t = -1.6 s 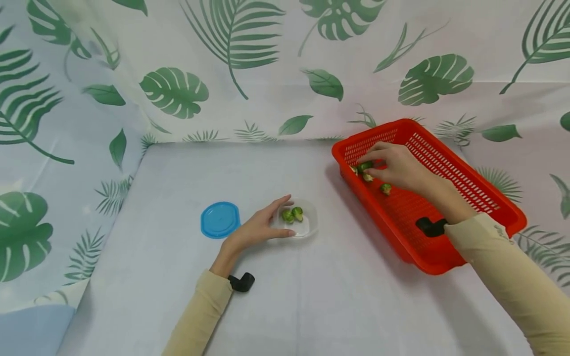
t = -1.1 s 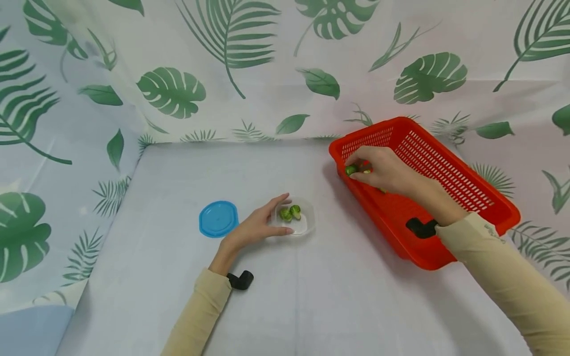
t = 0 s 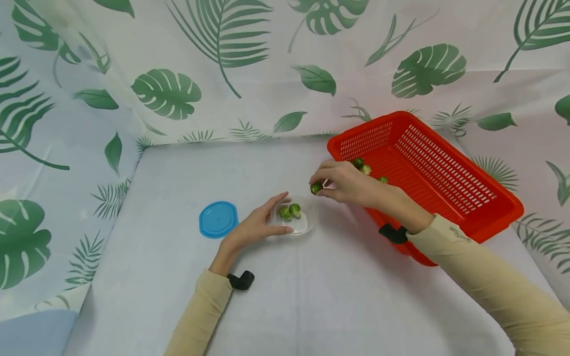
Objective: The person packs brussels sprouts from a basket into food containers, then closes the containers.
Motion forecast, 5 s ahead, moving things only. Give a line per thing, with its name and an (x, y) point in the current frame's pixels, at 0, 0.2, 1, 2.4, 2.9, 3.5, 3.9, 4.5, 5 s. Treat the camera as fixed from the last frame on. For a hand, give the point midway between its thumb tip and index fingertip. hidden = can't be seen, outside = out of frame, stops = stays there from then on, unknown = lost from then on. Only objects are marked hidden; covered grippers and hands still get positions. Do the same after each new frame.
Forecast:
green brussels sprout: (316, 188) (310, 191) (298, 204) (286, 223) stops
right hand: (323, 192) (317, 196) (305, 208) (293, 229) (293, 228) (293, 228) (293, 227) (297, 219) (309, 220)

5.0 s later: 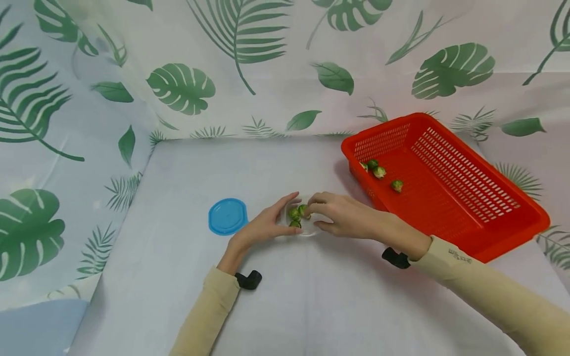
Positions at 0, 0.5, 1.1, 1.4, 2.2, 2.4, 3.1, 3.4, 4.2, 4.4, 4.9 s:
pale green brussels sprout: (363, 166) (363, 166) hidden hidden hidden hidden (363, 160) (368, 156) (352, 171) (344, 176) (327, 195)
right hand: (320, 222) (335, 209) (359, 176) (362, 169) (365, 166) (364, 168) (372, 157) (375, 156) (360, 168) (352, 175) (335, 195)

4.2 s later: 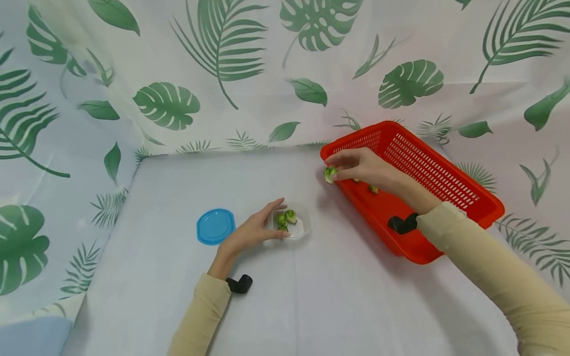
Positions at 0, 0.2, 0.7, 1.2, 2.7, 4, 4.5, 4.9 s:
pale green brussels sprout: (330, 174) (323, 179) (309, 198) (298, 215) (295, 226) (294, 233) stops
right hand: (338, 171) (331, 178) (316, 197) (304, 219) (299, 235) (300, 221) (314, 198) (337, 179)

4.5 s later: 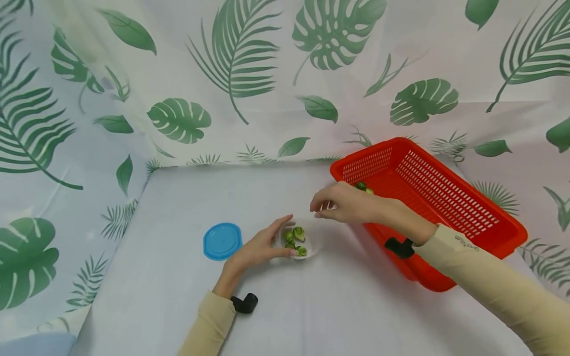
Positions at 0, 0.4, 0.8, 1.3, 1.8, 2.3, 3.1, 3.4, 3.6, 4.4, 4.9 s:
right hand: (323, 216) (347, 197) (360, 189) (365, 185) (367, 183) (367, 186) (368, 184) (365, 185) (365, 184) (372, 179) (373, 182)

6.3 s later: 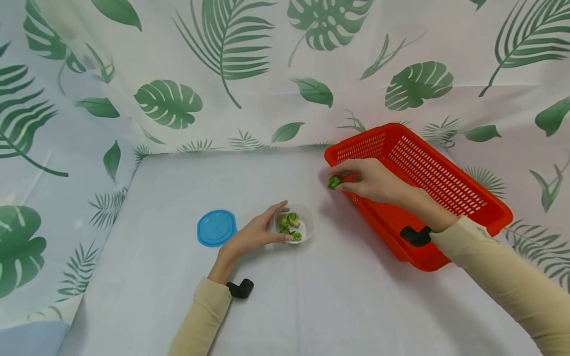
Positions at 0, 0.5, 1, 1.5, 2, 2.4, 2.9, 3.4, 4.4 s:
dark green brussels sprout: (334, 182) (315, 195) (310, 208) (303, 215) (299, 223) (298, 227) stops
right hand: (343, 181) (324, 199) (317, 211) (310, 219) (305, 228) stops

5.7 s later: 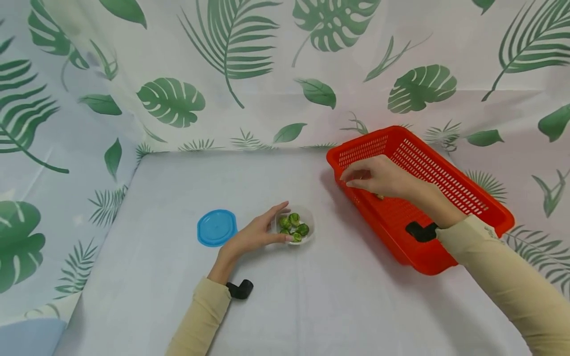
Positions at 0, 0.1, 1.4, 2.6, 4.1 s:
brussels sprout with pale stem: hidden hidden (362, 182) (359, 177) (349, 176)
right hand: (354, 183) (356, 182) (365, 178) (364, 177) (355, 180)

